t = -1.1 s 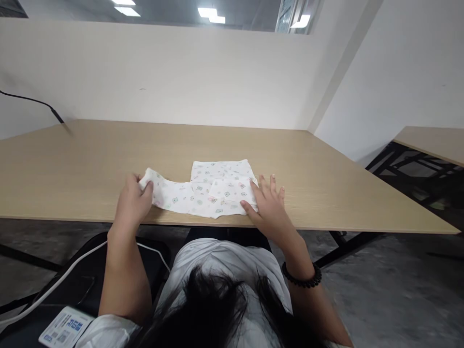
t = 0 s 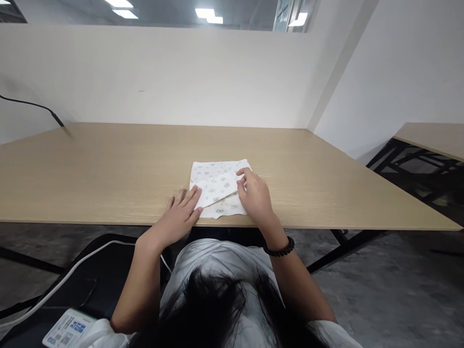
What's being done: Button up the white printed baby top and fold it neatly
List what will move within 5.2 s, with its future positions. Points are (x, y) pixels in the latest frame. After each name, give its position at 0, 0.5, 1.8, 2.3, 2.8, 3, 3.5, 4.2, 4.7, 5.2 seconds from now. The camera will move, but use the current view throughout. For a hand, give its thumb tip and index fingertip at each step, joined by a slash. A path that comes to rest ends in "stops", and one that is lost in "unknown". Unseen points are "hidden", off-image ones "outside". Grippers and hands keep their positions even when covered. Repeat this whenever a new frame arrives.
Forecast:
white printed baby top: (221, 189) (223, 189) (227, 184) (227, 185) (227, 186) (226, 186) (228, 185) (226, 181) stops
left hand: (201, 209)/(201, 191) (212, 227)/(210, 196) (204, 180)/(188, 165) (201, 188)/(201, 187) (196, 187)/(196, 181) (193, 189)/(192, 184) (204, 178)/(196, 175) (207, 172)/(201, 170) (205, 170)/(196, 168) (202, 173)/(196, 167)
right hand: (242, 184)/(237, 178) (229, 202)/(232, 189) (255, 183)/(257, 181) (260, 189)/(255, 188) (262, 191)/(256, 187) (264, 191)/(255, 190) (260, 179)/(264, 178) (252, 174)/(254, 171) (253, 172)/(258, 169) (255, 171)/(256, 168)

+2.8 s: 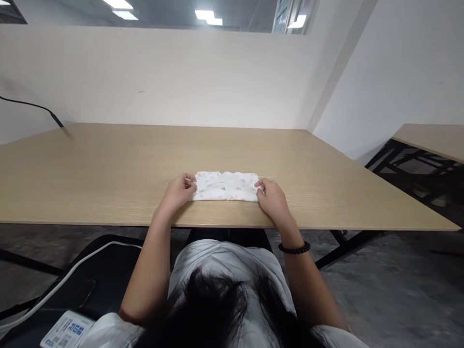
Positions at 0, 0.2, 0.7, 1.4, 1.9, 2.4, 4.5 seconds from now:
left hand: (196, 187)/(196, 182) (193, 190)/(192, 185) (204, 178)/(196, 176) (207, 172)/(201, 171) (205, 171)/(196, 168) (202, 174)/(196, 168) unknown
right hand: (262, 191)/(256, 188) (264, 191)/(255, 190) (260, 179)/(264, 179) (252, 175)/(254, 172) (252, 172)/(258, 170) (254, 171)/(256, 169) (260, 194)/(261, 196)

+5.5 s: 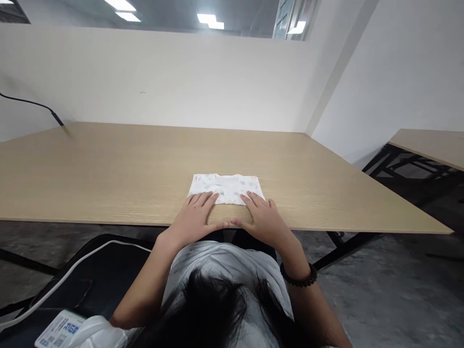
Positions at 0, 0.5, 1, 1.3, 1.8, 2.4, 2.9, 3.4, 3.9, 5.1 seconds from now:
white printed baby top: (226, 189) (232, 269) (227, 275) (229, 276) (227, 270) (231, 261) (229, 267) (228, 263) (238, 265) (237, 259)
left hand: (228, 224)/(221, 196) (204, 291)/(226, 282) (223, 271)/(227, 264) (226, 266)/(229, 268) (231, 252)/(226, 261) (233, 268)/(234, 272) (229, 267)/(222, 270) (210, 252)/(217, 257) (232, 265)/(232, 268) (231, 270)/(229, 271)
right hand: (234, 219)/(241, 195) (271, 287)/(256, 301) (234, 267)/(222, 260) (237, 265)/(232, 267) (236, 252)/(232, 253) (234, 256)/(232, 250) (223, 283)/(224, 268) (249, 272)/(242, 276) (243, 265)/(239, 262) (238, 263)/(238, 261)

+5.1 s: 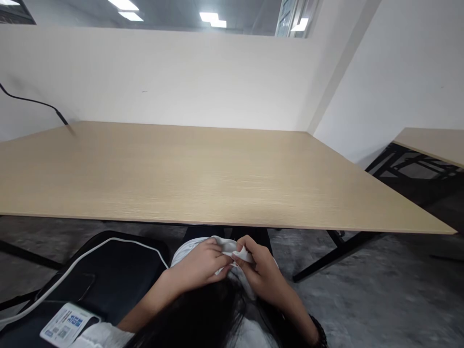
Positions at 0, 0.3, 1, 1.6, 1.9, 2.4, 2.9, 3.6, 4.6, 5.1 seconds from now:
white printed baby top: (236, 257) (236, 260) (237, 263) (224, 268) (225, 267) (228, 271) (236, 219) (233, 187) (231, 189) (230, 188)
left hand: (230, 267)/(228, 268) (230, 272)/(229, 271) (229, 268)/(222, 269) (199, 247)/(201, 242) (202, 252)/(203, 248) (185, 246)/(180, 246) (181, 159)/(165, 164) (217, 179)/(213, 166) (230, 172)/(228, 174) (230, 171)/(227, 174)
right hand: (237, 261)/(237, 259) (239, 256)/(243, 255) (250, 264)/(255, 263) (270, 241)/(256, 231) (248, 256)/(244, 256) (263, 250)/(264, 257) (315, 159)/(329, 179) (242, 179)/(247, 170) (235, 171)/(237, 173) (233, 172)/(233, 172)

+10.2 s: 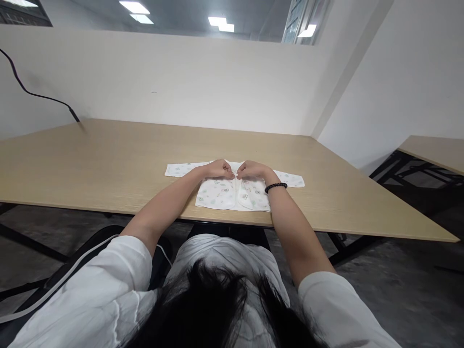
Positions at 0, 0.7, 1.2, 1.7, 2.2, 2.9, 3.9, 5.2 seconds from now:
left hand: (235, 179)/(228, 179) (235, 184)/(232, 181) (234, 183)/(231, 181) (235, 183)/(230, 181) (234, 181)/(225, 180) (230, 180)/(234, 175) (235, 192)/(234, 190) (233, 191)/(228, 188)
right hand: (239, 180)/(243, 179) (238, 179)/(245, 177) (235, 185)/(238, 180) (235, 182)/(236, 180) (235, 183)/(240, 180) (232, 182)/(240, 178) (239, 191)/(242, 188) (236, 192)/(237, 188)

